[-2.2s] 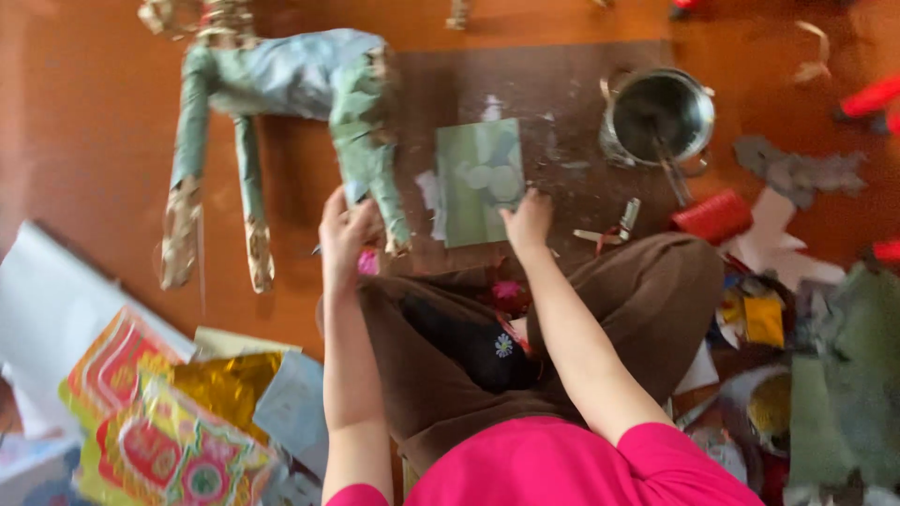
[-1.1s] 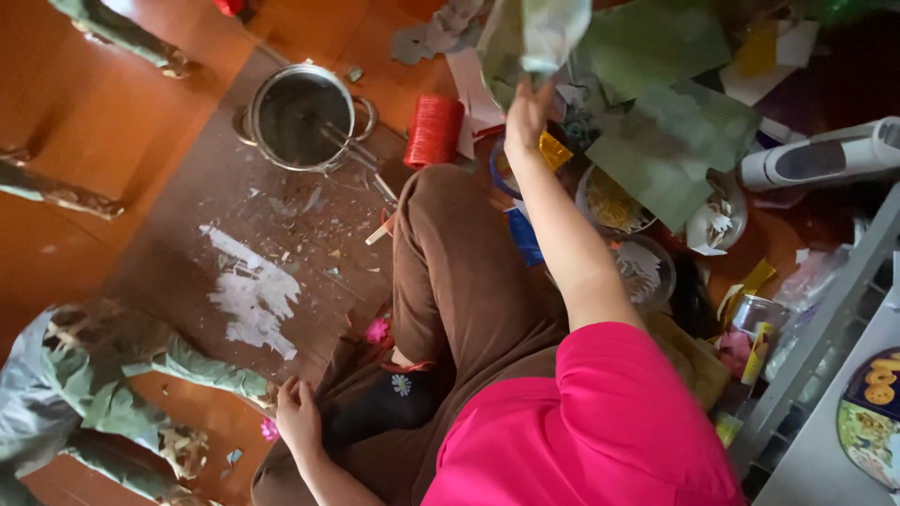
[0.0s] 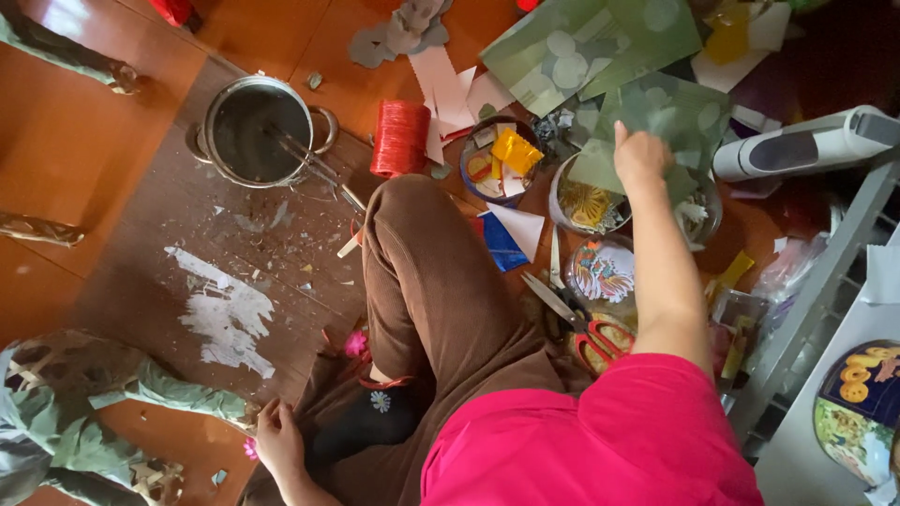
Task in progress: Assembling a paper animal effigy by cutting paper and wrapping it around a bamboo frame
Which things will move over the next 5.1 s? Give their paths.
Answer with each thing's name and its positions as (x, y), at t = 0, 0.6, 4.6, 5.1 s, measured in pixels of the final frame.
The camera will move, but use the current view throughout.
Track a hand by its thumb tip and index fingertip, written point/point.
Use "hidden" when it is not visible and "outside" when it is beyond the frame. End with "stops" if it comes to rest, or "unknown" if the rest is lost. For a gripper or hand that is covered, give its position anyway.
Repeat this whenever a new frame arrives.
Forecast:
irregular green paper sheet: (661, 129) (689, 126) hidden hidden
left hand: (282, 404)/(277, 402) (280, 397)/(274, 397) outside outside
right hand: (617, 125)/(627, 162) (616, 111)/(632, 107) unknown

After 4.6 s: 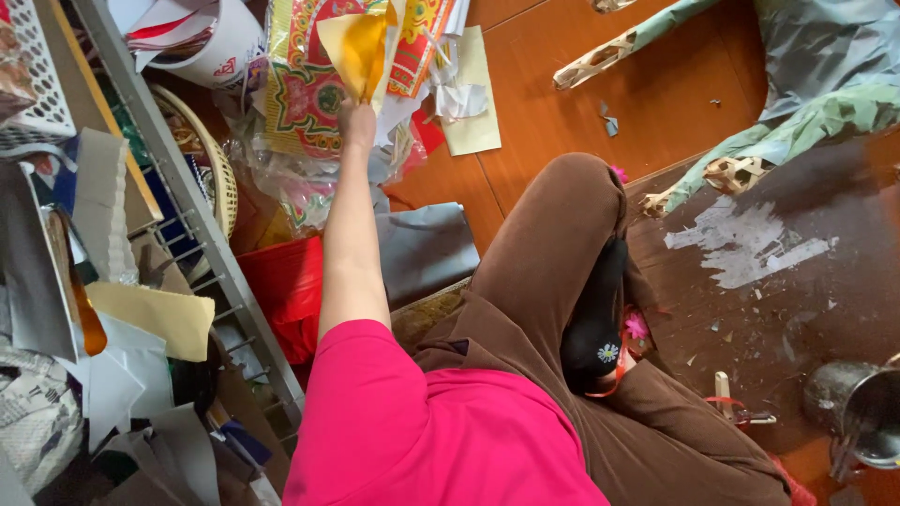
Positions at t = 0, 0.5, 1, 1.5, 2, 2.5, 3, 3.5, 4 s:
gold foil sheet: (360, 51) (401, 99) stops
dark gray paper square: hidden hidden (702, 414) (741, 355) (714, 347) (712, 319) stops
packet of yellow and red ornate papers: (309, 84) (290, 149) (304, 59) stops
left hand: (368, 101)/(373, 96) (391, 170)/(368, 147) (453, 240)/(448, 230) (575, 269)/(579, 231) (543, 166)/(554, 153) (479, 36)/(479, 33) outside outside outside

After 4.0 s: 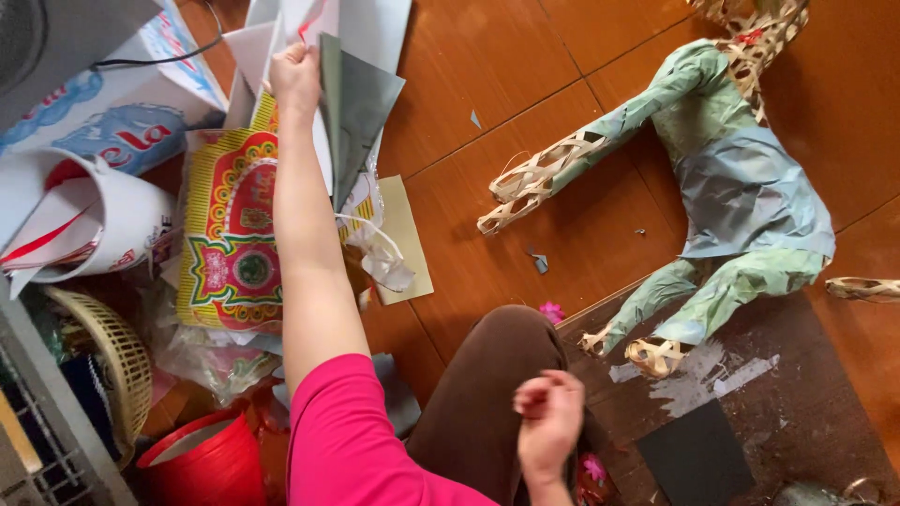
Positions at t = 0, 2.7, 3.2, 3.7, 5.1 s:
long folded stack of white paper: (288, 49) hidden hidden (410, 105) (410, 105)

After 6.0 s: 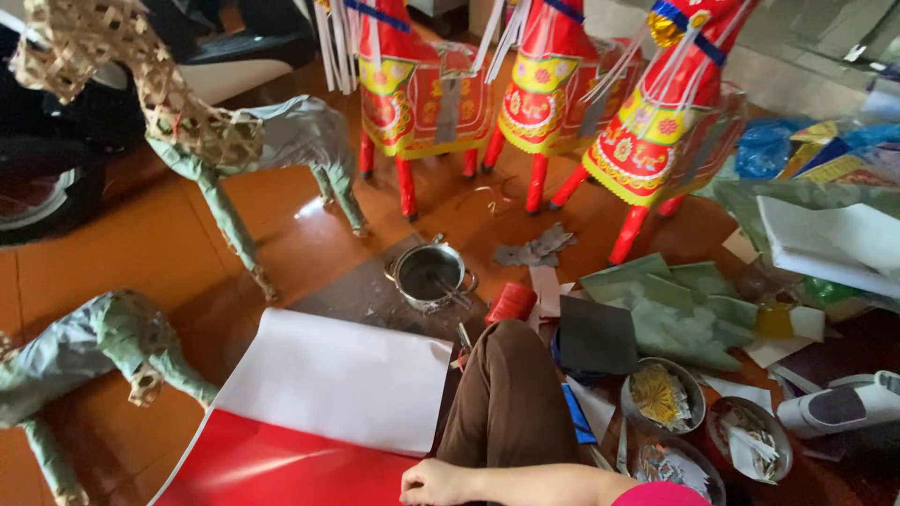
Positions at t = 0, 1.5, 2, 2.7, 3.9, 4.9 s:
large red and white paper sheets: (309, 415) (318, 420) (334, 397) (354, 405) (353, 409) (327, 408)
right hand: (403, 502)/(407, 505) outside (400, 490)/(397, 486) outside outside outside

